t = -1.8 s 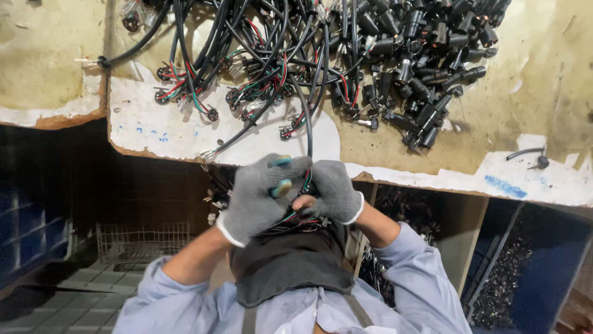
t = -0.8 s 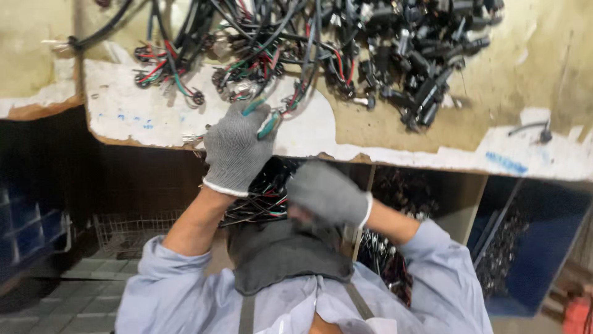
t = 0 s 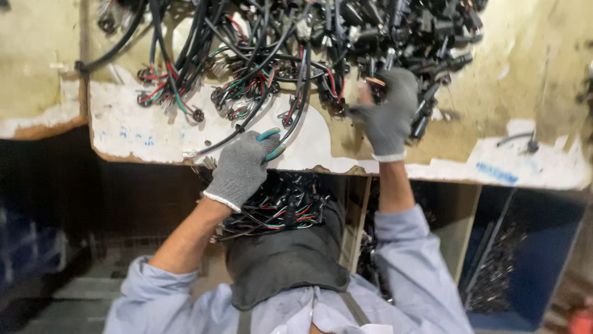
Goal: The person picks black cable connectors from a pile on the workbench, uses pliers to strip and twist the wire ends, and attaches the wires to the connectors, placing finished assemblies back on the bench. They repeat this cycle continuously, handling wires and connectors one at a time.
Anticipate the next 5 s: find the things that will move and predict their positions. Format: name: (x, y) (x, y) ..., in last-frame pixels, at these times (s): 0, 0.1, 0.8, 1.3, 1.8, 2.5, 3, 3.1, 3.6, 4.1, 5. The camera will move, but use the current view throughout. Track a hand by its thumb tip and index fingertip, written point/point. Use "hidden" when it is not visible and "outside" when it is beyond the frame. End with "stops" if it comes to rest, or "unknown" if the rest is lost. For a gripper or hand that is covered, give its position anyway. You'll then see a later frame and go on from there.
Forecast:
teal and yellow handled pliers: (271, 145) (273, 144) (279, 180) (297, 318) (273, 140) (256, 130) (270, 173) (212, 168) (293, 193) (264, 143) (256, 160)
black cable with colored wires: (305, 97) (306, 95) (310, 123) (256, 184) hidden hidden hidden hidden hidden hidden hidden
black cylindrical connector: (377, 86) (399, 103) (308, 190) hidden hidden hidden hidden hidden hidden hidden hidden
black cable with colored wires: hidden hidden hidden hidden (294, 88) (289, 90) (292, 116) (301, 121) (215, 164) hidden hidden
black cylindrical connector: hidden hidden hidden hidden hidden (353, 135) (300, 184) (301, 188) hidden hidden hidden
black cable with colored wires: hidden hidden hidden hidden hidden hidden hidden hidden hidden (279, 111) (301, 124)
left hand: (267, 155)/(279, 139) (270, 154)/(278, 141) (289, 185)/(299, 166) (304, 289)/(317, 270) (284, 152)/(276, 148) (275, 142)/(278, 126) (284, 181)/(289, 163) (270, 185)/(263, 176) (315, 221)/(310, 196) (278, 150)/(270, 147) (282, 186)/(287, 168)
right hand: (355, 87)/(381, 70) (373, 99)/(395, 91) (287, 208)/(290, 174) (294, 236)/(289, 221) (341, 97)/(360, 84) (349, 174)/(355, 115) (285, 203)/(288, 163) (284, 205)/(292, 173) (290, 250)/(277, 224) (307, 103)/(325, 90) (292, 201)/(298, 180)

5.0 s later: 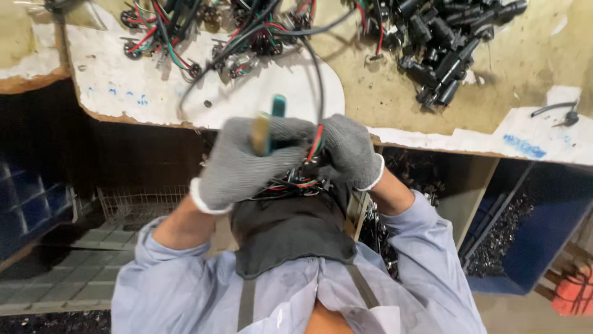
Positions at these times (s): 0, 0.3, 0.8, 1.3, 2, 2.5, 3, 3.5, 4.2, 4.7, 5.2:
teal and yellow handled pliers: (268, 125) (290, 138) (310, 242) (266, 127) (281, 103) (288, 92) (297, 99) (277, 84) (289, 102) (285, 129) (224, 179)
black cable with colored wires: (320, 83) (334, 85) (314, 103) hidden hidden hidden hidden hidden hidden hidden hidden
black cable with colored wires: hidden hidden hidden hidden hidden (319, 38) (314, 43) (319, 41) (314, 48) (323, 87) (304, 98)
black cylindrical connector: hidden hidden hidden hidden hidden (411, 116) (339, 150) (341, 148) (335, 150) (330, 155) hidden
left hand: (296, 155)/(301, 135) (316, 148)/(316, 124) (337, 255)/(342, 236) (303, 141)/(291, 120) unknown
right hand: (305, 170)/(312, 148) (307, 183)/(305, 133) (308, 175)/(311, 167) (303, 205)/(284, 196) (417, 85)/(430, 76) (395, 108)/(426, 89) (314, 156)/(331, 134) (321, 149)/(333, 135) (314, 145)/(329, 136) (308, 186)/(322, 141) (295, 186)/(309, 164)

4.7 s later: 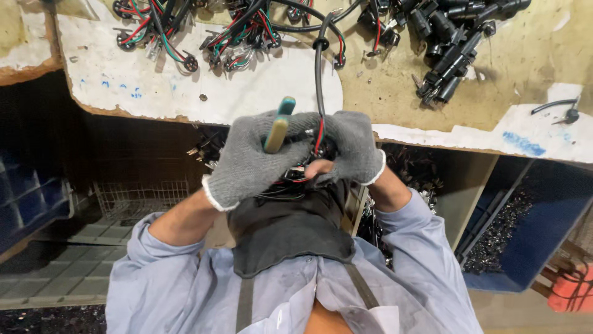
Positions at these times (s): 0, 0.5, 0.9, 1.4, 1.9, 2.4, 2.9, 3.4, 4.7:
teal and yellow handled pliers: (280, 125) (217, 175) (330, 128) (267, 92) (276, 95) (243, 93) (272, 117) (280, 233) (309, 115)
black cable with colored wires: (319, 83) (300, 95) (227, 121) hidden hidden hidden hidden hidden hidden
black cable with colored wires: hidden hidden hidden (279, 53) (282, 54) (280, 52) (293, 56) (285, 123) hidden
black cylindrical connector: hidden hidden hidden hidden hidden (340, 81) (315, 134) hidden hidden
left hand: (305, 145)/(311, 119) (274, 190)/(276, 173) (347, 148)/(331, 138) (281, 103)/(280, 96) (280, 104)/(281, 95) (273, 104)/(271, 84) (302, 126)/(307, 104) (316, 252)/(322, 230) (307, 108)/(304, 110)
right hand: (303, 183)/(317, 138) (290, 183)/(304, 161) (291, 211)/(289, 185) (351, 40)/(372, 10) (355, 50)/(366, 32) (319, 82)/(340, 55) (297, 166)/(298, 116) (288, 187)/(292, 171) (417, 35)/(438, 23)

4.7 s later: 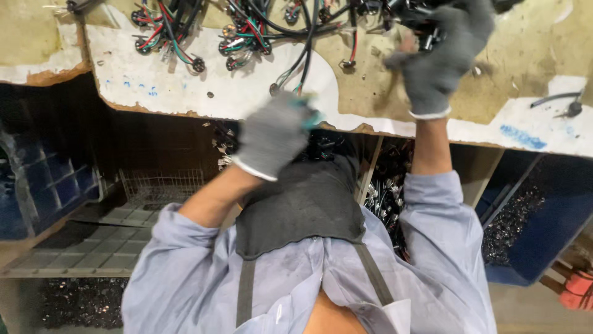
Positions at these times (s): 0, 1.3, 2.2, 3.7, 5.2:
teal and yellow handled pliers: (307, 109) (265, 86) (305, 115) (262, 86) (291, 87)
black cable with colored wires: (309, 51) (308, 46) (294, 59) hidden hidden
black cylindrical connector: (426, 39) (335, 120) (326, 137) hidden hidden
black cable with colored wires: hidden hidden hidden (267, 35) (299, 49)
black cylindrical connector: hidden hidden hidden (444, 3) (336, 116)
left hand: (305, 103)/(303, 105) (290, 100)/(292, 81) (314, 134)/(322, 107) (274, 98)/(268, 82) (319, 105)/(319, 74)
right hand: (410, 32)/(429, 21) (315, 120)/(328, 107) (307, 159)/(307, 124) outside (317, 148)/(332, 94)

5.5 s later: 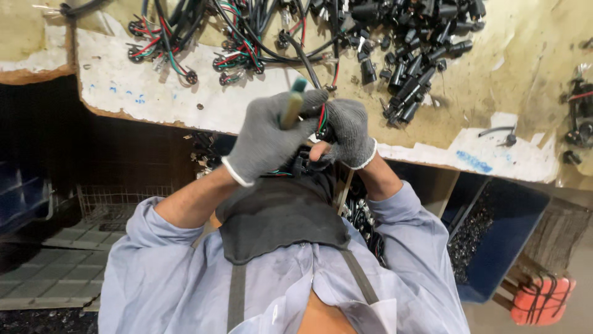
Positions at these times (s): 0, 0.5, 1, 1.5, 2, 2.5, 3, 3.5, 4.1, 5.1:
teal and yellow handled pliers: (294, 102) (304, 202) (254, 75) (247, 103) (244, 114) (226, 102) (194, 109) (261, 66) (300, 148) (276, 119)
black cable with colored wires: (309, 70) (279, 107) (281, 135) (303, 119) stops
black cylindrical connector: (325, 135) (335, 125) (345, 114) (355, 104) stops
black cable with colored wires: hidden hidden hidden (309, 71) (292, 78) (298, 83) (275, 89) (296, 25) hidden hidden
black cylindrical connector: hidden hidden hidden hidden hidden (353, 133) (321, 151) (331, 137) (340, 136) (316, 149)
left hand: (314, 121)/(320, 93) (319, 228)/(321, 206) (277, 81)/(255, 64) (259, 114)/(254, 105) (250, 123)/(250, 107) (255, 128)/(259, 103) (244, 131)/(239, 95) (276, 71)/(282, 54) (318, 146)/(313, 140) (300, 147)/(299, 141)
right hand: (310, 162)/(316, 116) (297, 161)/(296, 149) (326, 120)/(331, 107) (374, 92)/(390, 79) (368, 103)/(381, 94) (336, 119)/(349, 108) (315, 147)/(319, 145) (321, 132)/(317, 133) (361, 131)/(334, 134) (298, 173)/(315, 130)

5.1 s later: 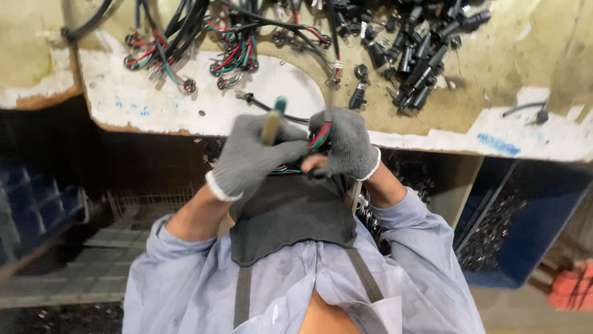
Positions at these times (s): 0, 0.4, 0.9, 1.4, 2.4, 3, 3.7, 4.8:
teal and yellow handled pliers: (274, 121) (269, 107) (303, 271) (206, 75) (286, 96) (256, 121) (211, 107) (263, 102)
black cable with colored wires: (329, 102) (332, 96) (251, 137) hidden hidden hidden hidden hidden
black cable with colored wires: hidden hidden hidden hidden (273, 57) (294, 90) hidden hidden
black cylindrical connector: hidden hidden hidden hidden (380, 76) (296, 139) hidden hidden
left hand: (301, 148)/(300, 141) (293, 134)/(286, 129) (320, 258)/(325, 247) (232, 77)/(227, 72) (289, 108)/(281, 98) (278, 133)/(281, 102) (235, 100)/(234, 102) (275, 108)/(272, 90)
right hand: (303, 172)/(318, 126) (296, 164)/(303, 130) (283, 192)/(293, 178) (287, 179)/(291, 174) (397, 85)/(381, 62) (276, 163)/(291, 132) (283, 206)/(279, 179) (338, 78)/(353, 69)

